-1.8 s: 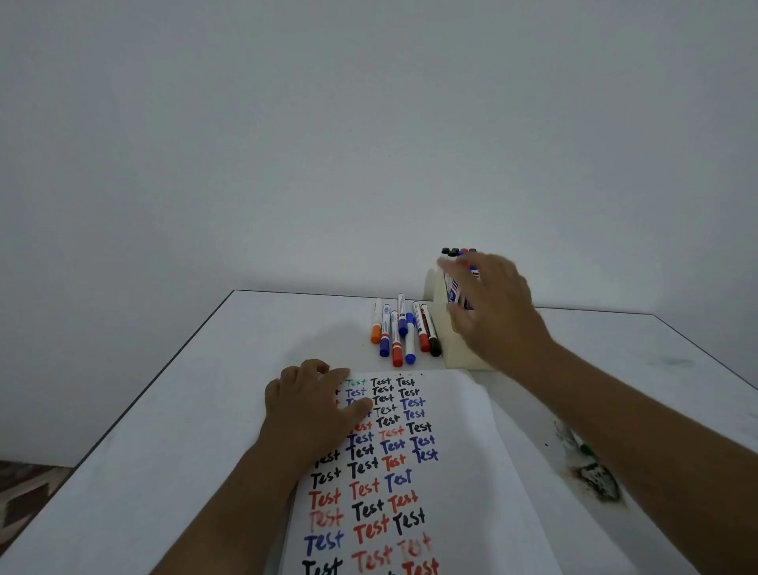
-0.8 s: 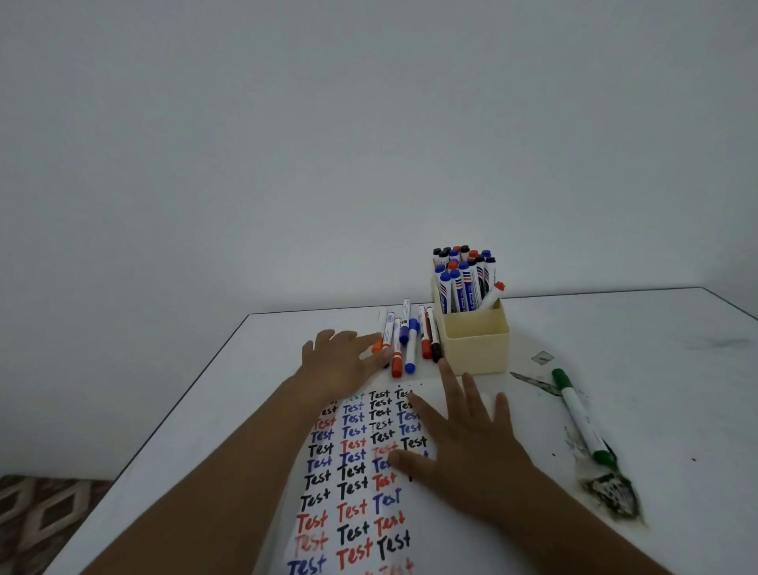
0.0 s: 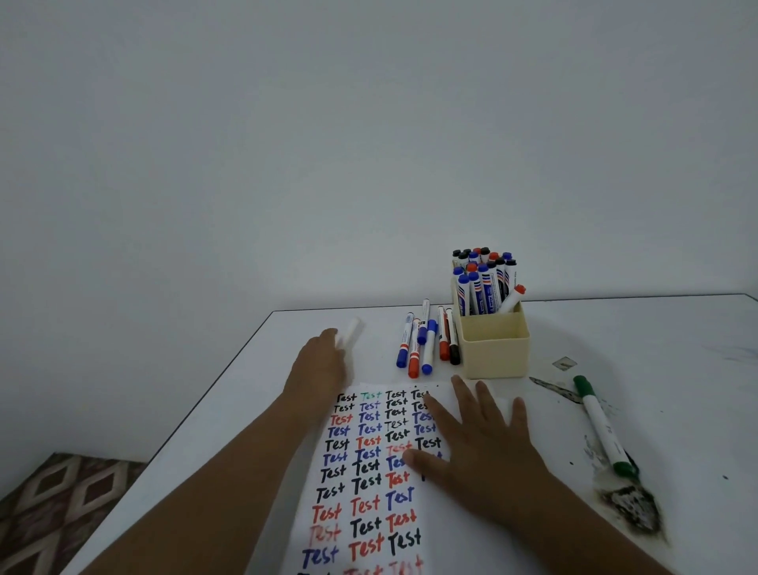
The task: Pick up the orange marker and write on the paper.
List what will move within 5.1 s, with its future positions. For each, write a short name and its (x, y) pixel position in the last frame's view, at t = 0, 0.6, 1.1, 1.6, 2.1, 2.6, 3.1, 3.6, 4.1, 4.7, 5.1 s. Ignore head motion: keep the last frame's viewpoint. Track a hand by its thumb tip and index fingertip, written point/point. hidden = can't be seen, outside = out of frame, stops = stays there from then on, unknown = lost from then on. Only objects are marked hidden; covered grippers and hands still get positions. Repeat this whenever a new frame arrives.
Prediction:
orange-capped white marker: (348, 337) (367, 362) (399, 386) (493, 366) (447, 401) (435, 411) (430, 413) (522, 366) (488, 425) (478, 431) (478, 435)
left hand: (338, 345)/(338, 338) (352, 380)/(358, 397) (379, 400)/(386, 396) (379, 404)/(378, 376) (403, 423)/(401, 390) (407, 427)/(401, 405) (407, 420)/(406, 397) (384, 414)/(367, 373) (391, 427)/(373, 380) stops
right hand: (405, 453)/(427, 388) (402, 453)/(427, 388) (405, 438)/(425, 366) (476, 366)/(466, 360) (434, 408)/(436, 384) (432, 436)/(429, 399) (433, 442)/(426, 407) (480, 368)/(493, 361) (424, 462)/(444, 440) (417, 467)/(439, 449) (421, 466)/(439, 457)

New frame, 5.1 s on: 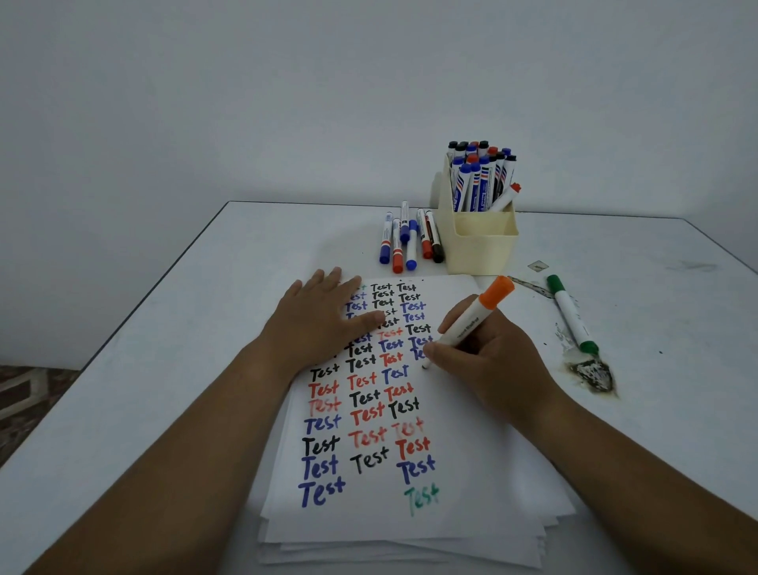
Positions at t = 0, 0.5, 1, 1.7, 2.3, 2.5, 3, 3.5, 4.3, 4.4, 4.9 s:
orange-capped white marker: (469, 320) (474, 318) (477, 316) (450, 302) (434, 341) (442, 347) (439, 353) (470, 291) (463, 313) stops
paper sheet with Test writing: (402, 385) (402, 385) (402, 385) (402, 385) (402, 385) (401, 393) (409, 407) (403, 398) stops
left hand: (382, 314)/(357, 273) (382, 314)/(358, 273) (383, 313)/(357, 273) (378, 301)/(363, 245) (410, 328)/(412, 325) (421, 334)/(420, 338) (417, 345)/(429, 336) (396, 313)/(398, 283) (397, 309)/(413, 307) (399, 305)/(414, 309) (399, 302)/(410, 297)
right hand: (422, 343)/(442, 333) (430, 339)/(450, 329) (436, 340)/(454, 330) (444, 321)/(441, 278) (437, 340)/(419, 335) (454, 340)/(425, 343) (448, 353)/(423, 348) (467, 295)/(450, 291) (446, 317)/(465, 313) (451, 313)/(466, 312) (449, 312)/(459, 309)

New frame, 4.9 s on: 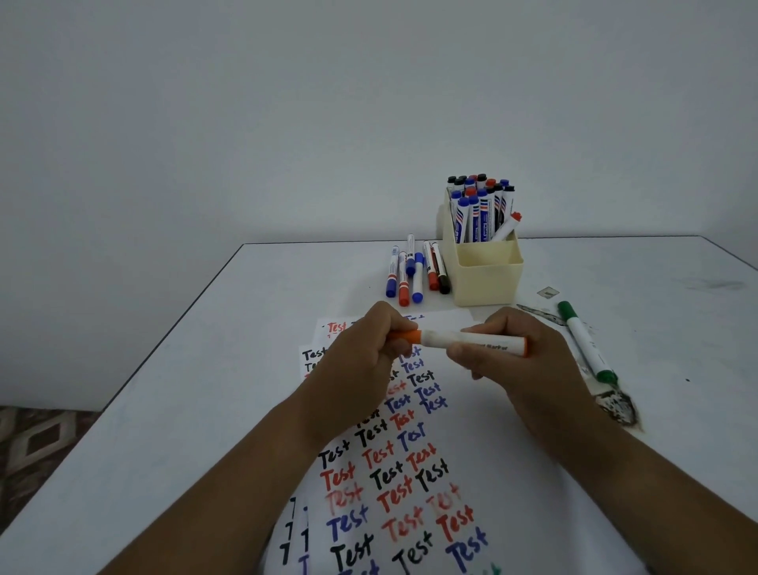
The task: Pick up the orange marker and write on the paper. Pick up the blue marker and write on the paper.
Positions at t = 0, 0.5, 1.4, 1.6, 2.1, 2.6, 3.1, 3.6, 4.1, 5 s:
orange-capped white marker: (464, 341) (479, 330) (555, 336) (572, 337) stops
blue Whiteboard 500 marker: (392, 272) (392, 272) (392, 272) (392, 272) (392, 272) (389, 275) (390, 265) (386, 301) (378, 299) (399, 293)
left hand: (402, 337)/(413, 332) (409, 345)/(406, 298) (408, 360)/(380, 317) (405, 358)/(380, 318) (398, 355)/(379, 321) (393, 352)/(365, 311) (374, 324)/(350, 291) (352, 302)/(353, 297) (369, 306)/(345, 276) (373, 306)/(380, 309)
right hand: (449, 346)/(462, 342) (481, 340)/(496, 355) (508, 345)/(511, 329) (475, 363)/(476, 345) (412, 292)/(400, 283) (390, 296)/(380, 287) (407, 260)/(393, 262) (436, 290)/(415, 286) (395, 304)/(399, 291) (386, 298)/(392, 280)

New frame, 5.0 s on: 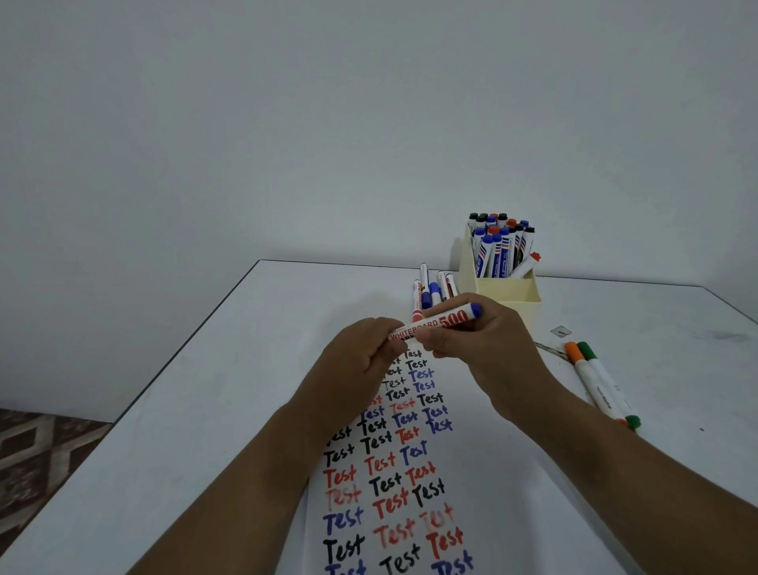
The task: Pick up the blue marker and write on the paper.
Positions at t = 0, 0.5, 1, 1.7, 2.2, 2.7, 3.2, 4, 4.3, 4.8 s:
blue Whiteboard 500 marker: (429, 324) (437, 320) (436, 311) (463, 292) (431, 329) (427, 330) (422, 331) (508, 373) (497, 366) (489, 375)
left hand: (403, 335)/(406, 337) (418, 338)/(421, 327) (405, 327)/(409, 335) (380, 329)/(378, 309) (387, 332)/(392, 301) (389, 337)/(394, 314) (383, 334)/(393, 318) (414, 381)/(397, 340) (416, 384)/(396, 342) (418, 398)/(397, 343)
right hand: (420, 329)/(425, 311) (438, 319)/(435, 312) (435, 307)/(432, 301) (456, 292)/(456, 285) (447, 338)/(436, 314) (446, 338)/(435, 314) (444, 339)/(433, 320) (504, 346)/(478, 381) (449, 412)/(462, 379) (440, 415)/(453, 408)

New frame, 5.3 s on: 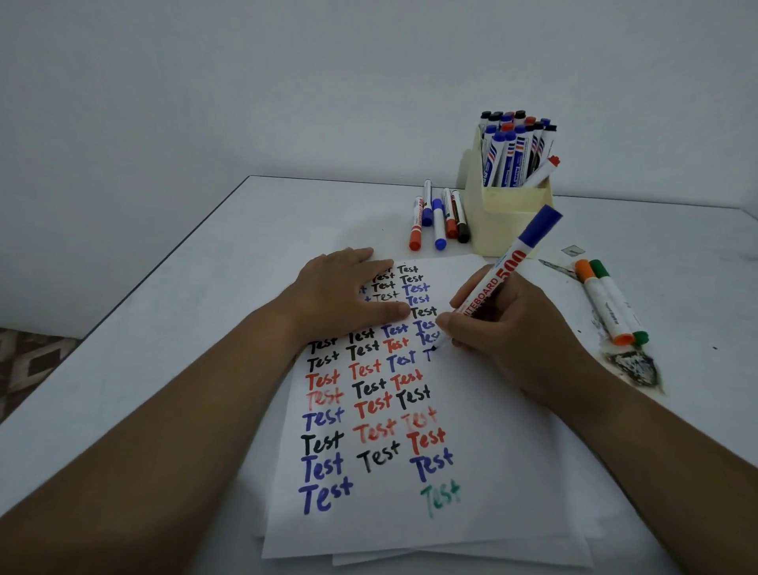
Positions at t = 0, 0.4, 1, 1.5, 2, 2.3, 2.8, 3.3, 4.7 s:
blue Whiteboard 500 marker: (493, 279) (488, 285) (494, 278) (500, 276) (487, 275) (457, 299) (466, 320) (503, 270) (503, 275)
left hand: (408, 310)/(389, 260) (408, 308)/(390, 258) (408, 309)/(390, 258) (409, 309)/(389, 259) (400, 281)/(382, 210) (412, 273)/(435, 207) (431, 292)/(433, 298) (418, 268)/(425, 227) (429, 286)/(440, 283)
right hand: (435, 313)/(455, 305) (433, 317)/(452, 312) (439, 311)/(459, 308) (443, 309)/(464, 302) (456, 292)/(456, 253) (460, 311)/(440, 269) (467, 334)/(436, 311) (486, 284)/(477, 274) (469, 285)/(477, 259)

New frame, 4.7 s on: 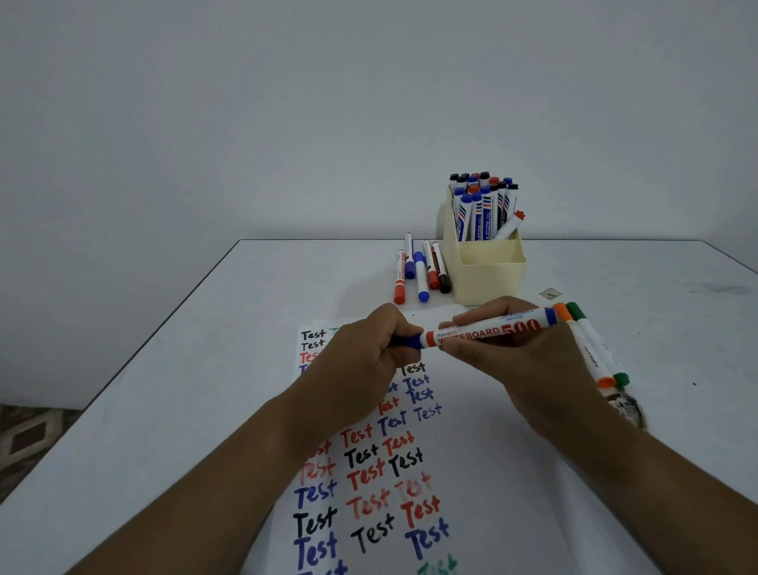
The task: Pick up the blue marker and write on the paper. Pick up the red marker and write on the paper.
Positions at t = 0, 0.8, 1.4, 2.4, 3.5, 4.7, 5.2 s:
blue Whiteboard 500 marker: (480, 331) (483, 322) (564, 284) (497, 211) (490, 214) stops
red-capped white marker: (399, 277) (399, 277) (399, 277) (399, 277) (381, 286) (390, 261) (386, 277)
left hand: (412, 345)/(421, 342) (416, 338)/(423, 332) (392, 346)/(370, 307) (396, 345)/(368, 312) (337, 308)/(331, 287) (366, 313)/(329, 253) (357, 296)/(365, 300)
right hand: (447, 345)/(453, 319) (448, 336)/(452, 314) (550, 280)/(598, 235) (490, 223)/(495, 189) (384, 291)/(372, 284) (374, 276)/(380, 262) (367, 281)/(371, 272)

